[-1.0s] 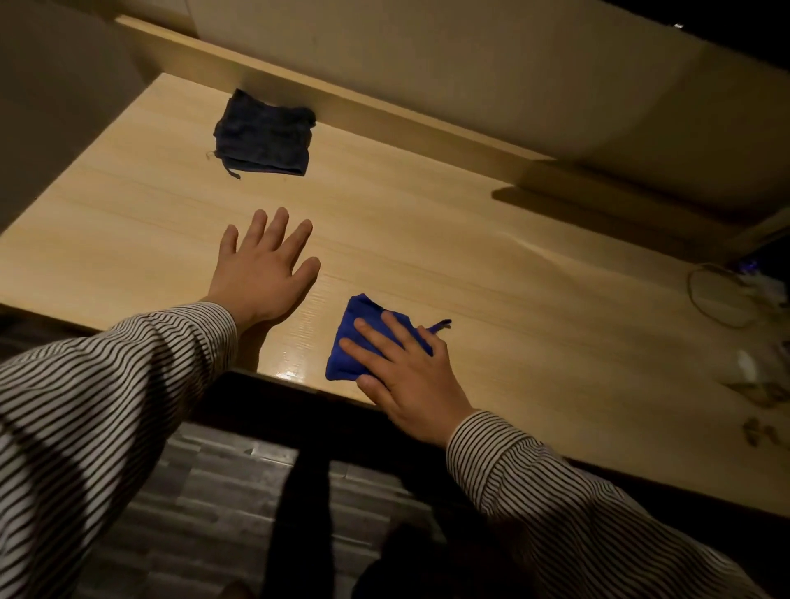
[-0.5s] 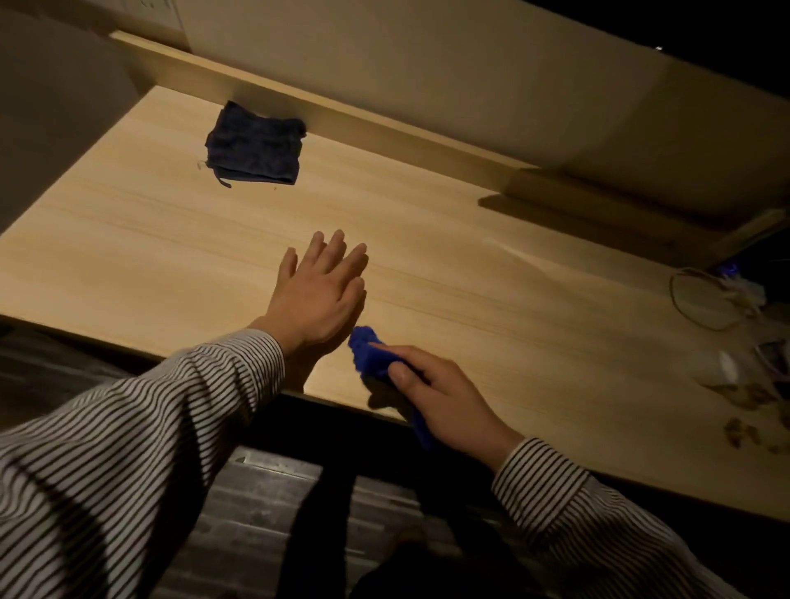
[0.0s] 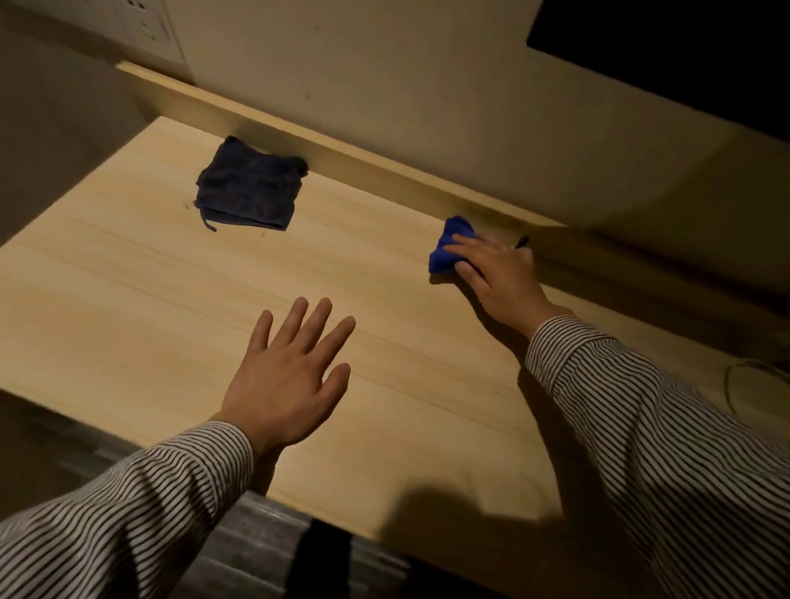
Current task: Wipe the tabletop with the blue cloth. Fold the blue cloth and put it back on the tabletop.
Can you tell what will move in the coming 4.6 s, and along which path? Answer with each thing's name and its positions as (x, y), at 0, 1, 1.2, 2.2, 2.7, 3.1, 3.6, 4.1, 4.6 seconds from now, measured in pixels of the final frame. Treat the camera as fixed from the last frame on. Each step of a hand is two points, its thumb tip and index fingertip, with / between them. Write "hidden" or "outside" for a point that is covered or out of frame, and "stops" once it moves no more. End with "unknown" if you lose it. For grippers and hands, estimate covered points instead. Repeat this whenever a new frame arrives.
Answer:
bright blue cloth: (463, 249) (449, 389) (431, 442) (513, 293) (513, 279) (489, 392) (451, 527) outside outside
left hand: (345, 361)/(348, 310) (345, 361)/(347, 310) (345, 364)/(347, 312) (416, 384)/(416, 333) (414, 381)/(415, 330) (415, 383)/(415, 331) (408, 389)/(414, 342) outside/(294, 594) outside
right hand: (463, 261)/(447, 245) (434, 417)/(416, 380) (417, 477)/(399, 431) (518, 294)/(500, 276) (498, 298)/(484, 273) (473, 423)/(454, 382) (437, 571)/(411, 517) outside outside

